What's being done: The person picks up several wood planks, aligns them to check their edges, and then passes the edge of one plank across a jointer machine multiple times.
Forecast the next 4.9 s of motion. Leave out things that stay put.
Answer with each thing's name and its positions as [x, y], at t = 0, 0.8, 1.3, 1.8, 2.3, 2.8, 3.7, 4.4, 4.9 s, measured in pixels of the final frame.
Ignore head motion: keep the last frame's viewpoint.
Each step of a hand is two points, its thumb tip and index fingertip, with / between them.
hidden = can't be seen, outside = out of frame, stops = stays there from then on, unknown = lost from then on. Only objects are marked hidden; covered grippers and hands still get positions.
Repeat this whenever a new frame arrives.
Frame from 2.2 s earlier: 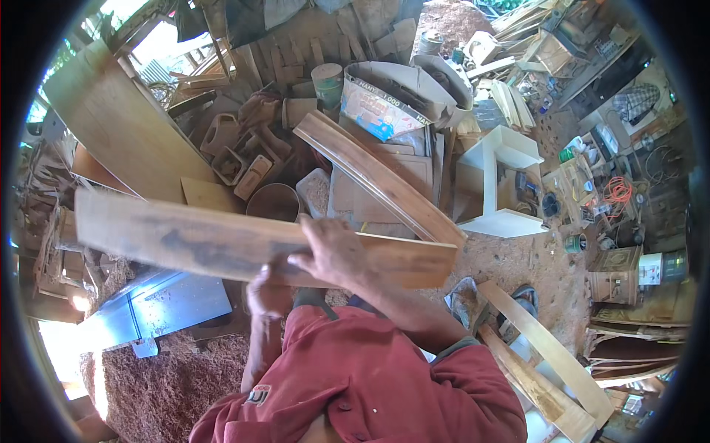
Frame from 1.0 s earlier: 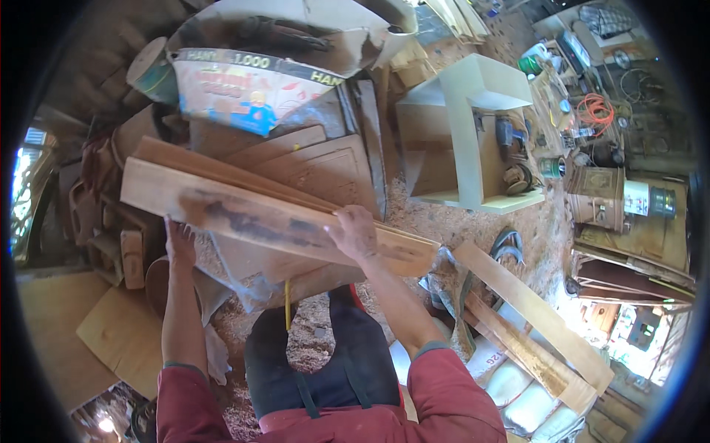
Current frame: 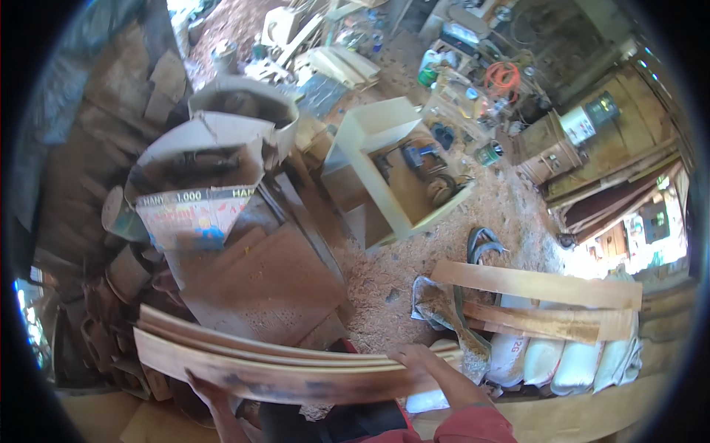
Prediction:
wood plank with dark stain: [288, 380] [359, 351] [426, 275] [460, 194] [501, 190] [528, 211] [567, 242] [581, 261] [603, 269]
orange-brown wood plank: [291, 363] [441, 359] [504, 279] [519, 186] [545, 186] [564, 207] hidden hidden hidden
pale tan wood plank: [293, 357] [457, 353] [514, 276] [525, 186] [549, 188] [567, 210] hidden hidden hidden
light brown wood plank: [295, 351] [464, 347] [518, 274] [530, 187] [554, 190] [571, 213] [597, 243] [605, 267] hidden
left hand: [185, 373]/[195, 356] [339, 313]/[337, 285] [470, 189]/[470, 182] [506, 126]/[505, 132] [542, 150]/[544, 160] [566, 185]/[563, 196] [603, 228]/[600, 236] [607, 257]/[603, 262] [623, 262]/[619, 269]
right hand: [389, 359]/[392, 354] [475, 417]/[483, 392] [495, 385]/[507, 367] [511, 320]/[523, 311] [528, 279]/[530, 289] [545, 248]/[539, 268] [565, 244]/[562, 254] [593, 254]/[585, 264] [613, 272]/[606, 281]

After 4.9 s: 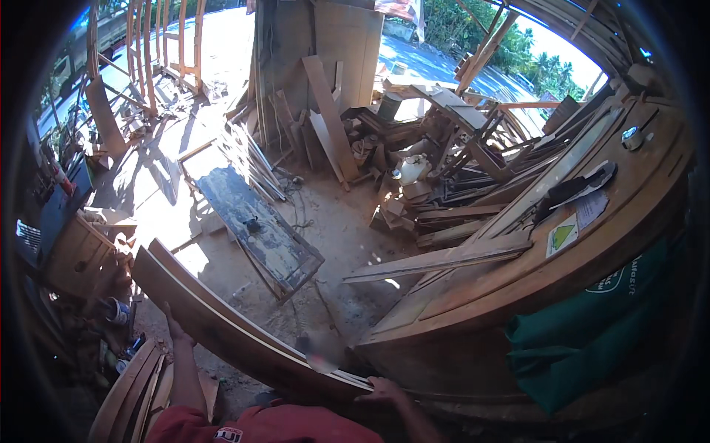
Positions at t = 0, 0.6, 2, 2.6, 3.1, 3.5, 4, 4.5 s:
wood plank with dark stain: [238, 346] [228, 287] [222, 211] [224, 202] [212, 187] stops
orange-brown wood plank: hidden hidden [218, 205] [227, 204] [227, 204] [228, 214] stops
left hand: [163, 304]/[182, 296] [142, 278]/[155, 279] [179, 254]/[190, 257] [155, 251]/[151, 268] [159, 238]/[151, 246] [154, 253]/[155, 267] [156, 246]/[146, 261] [153, 242]/[147, 255]
right hand: [357, 401]/[369, 383] [308, 300]/[317, 296] [263, 176]/[265, 167] [269, 181]/[275, 184] [239, 169]/[243, 161] [288, 178]/[297, 186] [274, 185]/[281, 189] [269, 184]/[282, 177]

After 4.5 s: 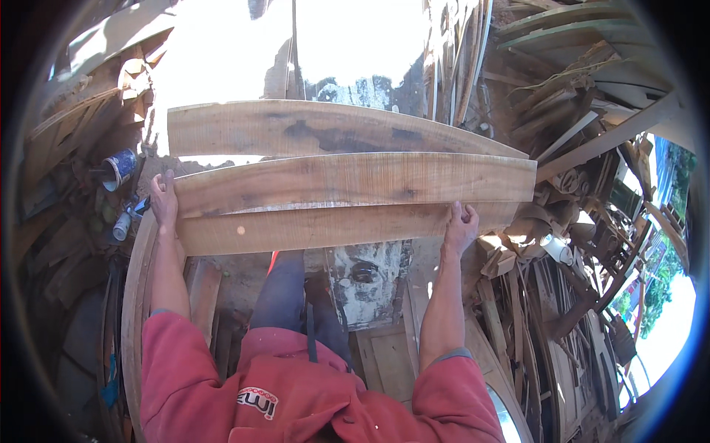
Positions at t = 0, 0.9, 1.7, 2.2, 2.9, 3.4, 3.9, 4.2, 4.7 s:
wood plank with dark stain: [344, 128] [344, 128] [369, 131] [365, 130] [362, 105] [361, 90] stops
orange-brown wood plank: [353, 179] [359, 159] [362, 184] [357, 173] [363, 156] [362, 135] stops
pale tan wood plank: [346, 226] [359, 266] [373, 274] [373, 274] [373, 274] [392, 277] [392, 264] [389, 250] [370, 222]
light brown wood plank: hidden hidden hidden hidden hidden hidden [418, 260] [374, 256] [370, 247]
small round black object: [364, 272] [364, 272] [364, 272] [364, 272] [364, 272] [364, 272] [365, 292] [366, 303] [370, 314]
left hand: [170, 172]/[159, 176] [204, 236]/[198, 234] [255, 125]/[241, 90] [279, 194]/[265, 143] [376, 146]/[367, 85] [314, 247]/[309, 205] [301, 283]/[325, 242] [303, 277]/[326, 236] [279, 246]/[268, 222]
right hand: [451, 206]/[475, 208] [458, 250]/[461, 252] [409, 201]/[437, 180] [401, 186]/[411, 190] [366, 175]/[376, 175] [408, 283]/[420, 283] [335, 269]/[361, 268] [355, 307]/[375, 307] [373, 261]/[378, 259]

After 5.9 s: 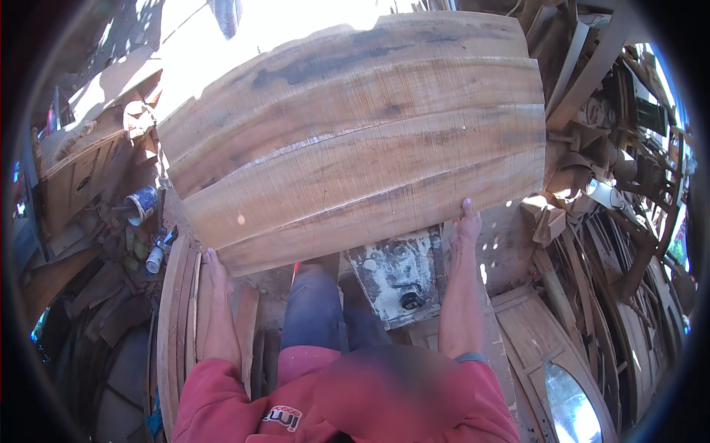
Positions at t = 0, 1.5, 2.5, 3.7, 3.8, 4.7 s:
wood plank with dark stain: [333, 60] [333, 60] [335, 50] [315, 57] stops
orange-brown wood plank: [349, 105] [349, 105] [349, 105] [317, 106] [314, 105] [290, 120]
small round black object: [410, 300] [414, 292] [402, 237] [414, 277] [415, 277] [377, 288]
left hand: [209, 249]/[209, 249] [207, 212]/[186, 213] [289, 59]/[277, 42] [191, 188]/[187, 178] [189, 192]/[185, 181] [135, 198]/[144, 188]
right hand: [466, 199]/[470, 194] [407, 291]/[435, 289] [406, 231]/[421, 225] [407, 283]/[425, 267] [406, 282]/[424, 267] [371, 118]/[356, 115]

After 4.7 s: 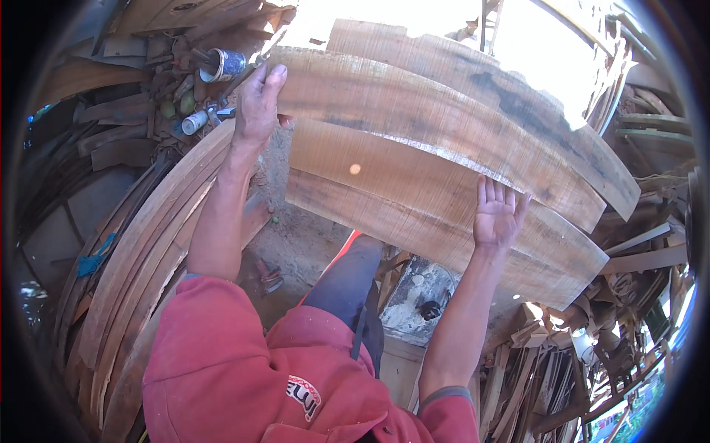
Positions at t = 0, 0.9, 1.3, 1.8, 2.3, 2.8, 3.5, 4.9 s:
orange-brown wood plank: [455, 124] [440, 230] [370, 382] [402, 395] [399, 399] [389, 415] [386, 421] outside
left hand: [282, 67]/[291, 63] [123, 353]/[109, 232] unknown
right hand: [526, 191]/[511, 173] [558, 315]/[560, 296] [465, 425]/[471, 404] [409, 429]/[406, 420] [389, 434]/[383, 424] outside/[362, 441] outside outside

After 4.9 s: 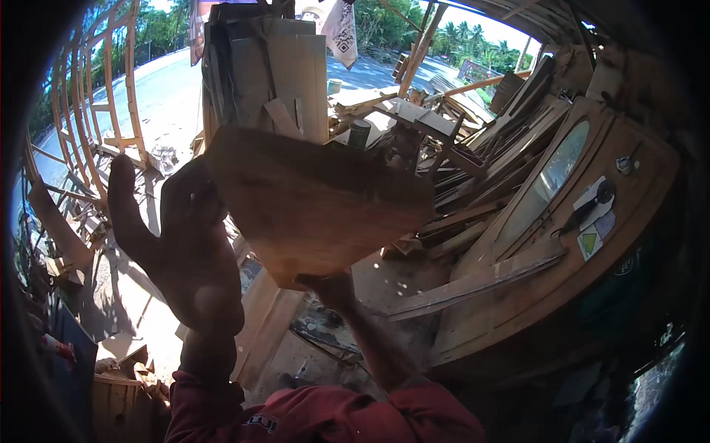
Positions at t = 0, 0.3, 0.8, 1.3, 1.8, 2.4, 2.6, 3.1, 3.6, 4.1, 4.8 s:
orange-brown wood plank: [316, 210] [496, 252] outside outside outside outside outside [598, 405] [606, 373] [620, 330] [618, 293]
left hand: [266, 291]/[169, 165] [357, 360]/[357, 319] [450, 440]/[450, 423] outside outside outside outside [602, 423]/[603, 421] [605, 371]/[605, 369] [596, 326]/[594, 326] [619, 283]/[614, 279]
right hand: [304, 276]/[314, 258] [445, 314]/[454, 307] outside outside unknown

